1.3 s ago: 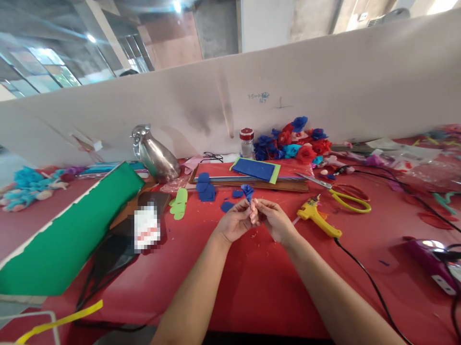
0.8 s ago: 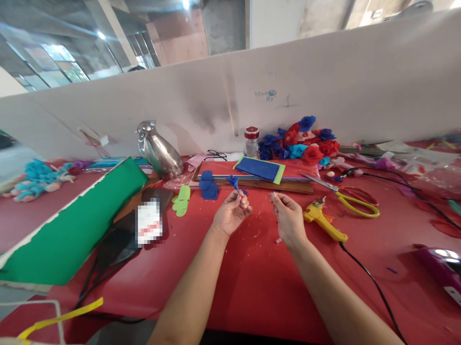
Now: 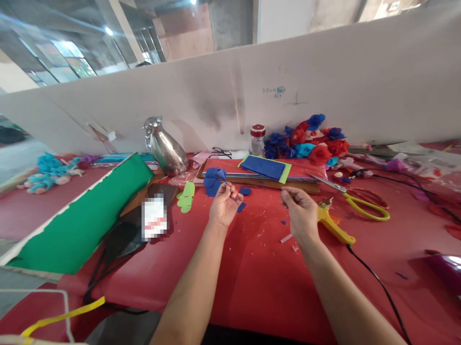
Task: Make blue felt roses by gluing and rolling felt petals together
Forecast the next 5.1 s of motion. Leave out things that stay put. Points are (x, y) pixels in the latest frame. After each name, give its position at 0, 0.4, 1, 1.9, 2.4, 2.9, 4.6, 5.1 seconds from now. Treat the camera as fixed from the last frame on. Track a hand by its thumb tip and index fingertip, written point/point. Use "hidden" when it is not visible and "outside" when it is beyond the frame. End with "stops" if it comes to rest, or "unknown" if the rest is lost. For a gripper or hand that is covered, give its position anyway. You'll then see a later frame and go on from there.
blue felt rose: (221, 176) (223, 176) (248, 180) (252, 186) (219, 186) (226, 189) (235, 183) (231, 182)
left hand: (232, 187)/(228, 187) (237, 188)/(232, 189) (252, 195)/(249, 196) (257, 199)/(262, 207) (218, 197)/(223, 193) (220, 201)/(225, 197) (227, 192)/(231, 191) (225, 191)/(230, 191)
right hand: (280, 194)/(281, 190) (264, 199)/(267, 211) (276, 194)/(273, 207) (366, 286)/(358, 283) unknown

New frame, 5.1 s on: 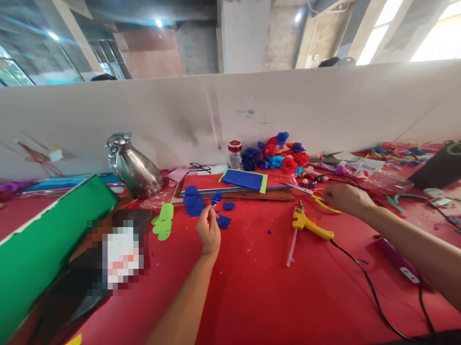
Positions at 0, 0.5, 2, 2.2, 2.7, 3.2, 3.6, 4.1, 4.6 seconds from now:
blue felt rose: (216, 198) (207, 194) (210, 194) (212, 196) (219, 203) stops
blue felt petal: (223, 222) (223, 222) (223, 222) (223, 222) (232, 214) (237, 216) (239, 215) stops
blue felt petal: (228, 206) (228, 206) (233, 199) (231, 201) (249, 204) (245, 202) stops
left hand: (211, 208)/(215, 208) (203, 208)/(209, 206) (211, 208)/(214, 208) (223, 211)/(218, 204) (236, 216)/(231, 215) (234, 216)/(232, 218) stops
right hand: (326, 194)/(328, 201) (242, 226)/(237, 225) (237, 201)/(236, 201) (234, 205)/(234, 205) (253, 208)/(252, 204) (241, 214)/(240, 217) (243, 213)/(242, 212) stops

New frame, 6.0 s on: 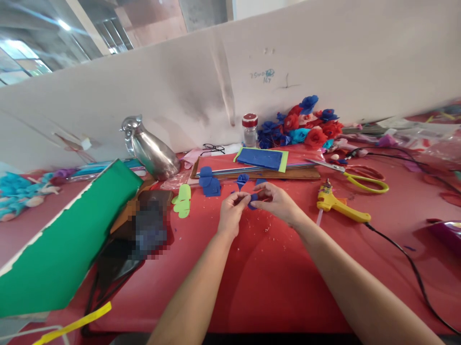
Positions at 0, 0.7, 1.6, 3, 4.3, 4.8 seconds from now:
blue felt rose: (242, 179) (253, 191) (243, 182) (238, 190) (244, 192) (250, 191)
yellow hot glue gun: (338, 205) (338, 205) (338, 205) (333, 202) (294, 230) (294, 228)
blue felt petal: (254, 200) (253, 199) (259, 195) (254, 209) (259, 218) (259, 216)
left hand: (252, 196)/(249, 198) (250, 196)/(254, 197) (248, 193)/(248, 196) (257, 201)/(253, 202) (258, 213)/(257, 214) (257, 215)/(257, 216)
right hand: (252, 203)/(253, 195) (266, 184)/(267, 183) (262, 194)/(260, 193) (335, 209)/(332, 202) (284, 237)/(290, 247) (282, 235)/(290, 245)

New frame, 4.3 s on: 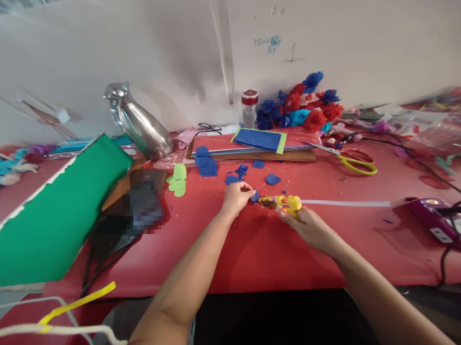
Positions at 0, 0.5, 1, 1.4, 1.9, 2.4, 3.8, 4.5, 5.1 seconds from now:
blue felt rose: (241, 172) (247, 172) (247, 172) (246, 172) (241, 168) (240, 165) (246, 169) (250, 170) (255, 169)
yellow hot glue gun: (290, 205) (289, 204) (290, 203) (285, 217) (323, 179) (331, 182) stops
blue felt petal: (255, 196) (255, 195) (255, 196) (256, 197) (256, 190) (252, 181) (263, 165) (263, 165) (260, 167)
left hand: (254, 192)/(253, 193) (252, 195)/(253, 195) (254, 195)/(253, 195) (252, 195)/(253, 195) (251, 187)/(252, 187) (248, 180)/(248, 177) (255, 174)/(253, 183) (258, 174)/(257, 179) (258, 176)/(258, 178)
right hand: (279, 213)/(284, 222) (277, 211)/(284, 220) (279, 208)/(283, 217) (285, 219)/(292, 226) (323, 186)/(324, 184) (268, 179)/(263, 171) (269, 161)/(266, 168) (266, 163)/(261, 172) (266, 168)/(261, 170)

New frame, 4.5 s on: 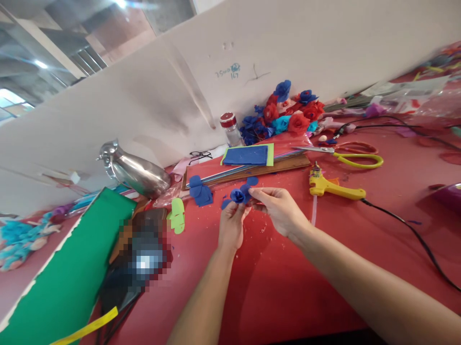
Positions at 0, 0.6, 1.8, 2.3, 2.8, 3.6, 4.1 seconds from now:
right hand: (248, 190)/(247, 199) (249, 195)/(246, 197) (239, 204)/(241, 203) (253, 198)/(253, 197) (244, 204)/(245, 202) stops

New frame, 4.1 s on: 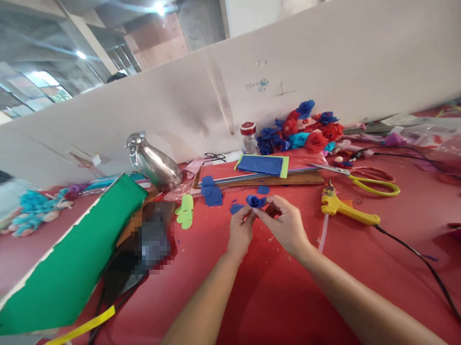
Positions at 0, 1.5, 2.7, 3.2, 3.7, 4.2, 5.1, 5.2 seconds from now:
blue felt rose: (254, 201) (253, 204) (256, 201) (256, 204) (268, 213) (259, 210) (247, 196) (247, 196)
blue felt petal: (261, 202) (261, 203) (262, 201) (261, 204) (272, 215) (265, 209) (251, 195) (250, 195)
left hand: (259, 209)/(264, 210) (261, 211)/(263, 208) (255, 209)/(257, 213) (254, 209)/(257, 208) (257, 211)/(263, 217) (262, 213)/(263, 216) (255, 207)/(253, 213) (255, 208)/(252, 213)
right hand: (257, 209)/(260, 211) (257, 210)/(255, 213) (265, 200)/(265, 206) (270, 195)/(271, 203) (270, 191)/(262, 211) (275, 190)/(268, 199) (257, 207)/(260, 205) (256, 208)/(259, 205)

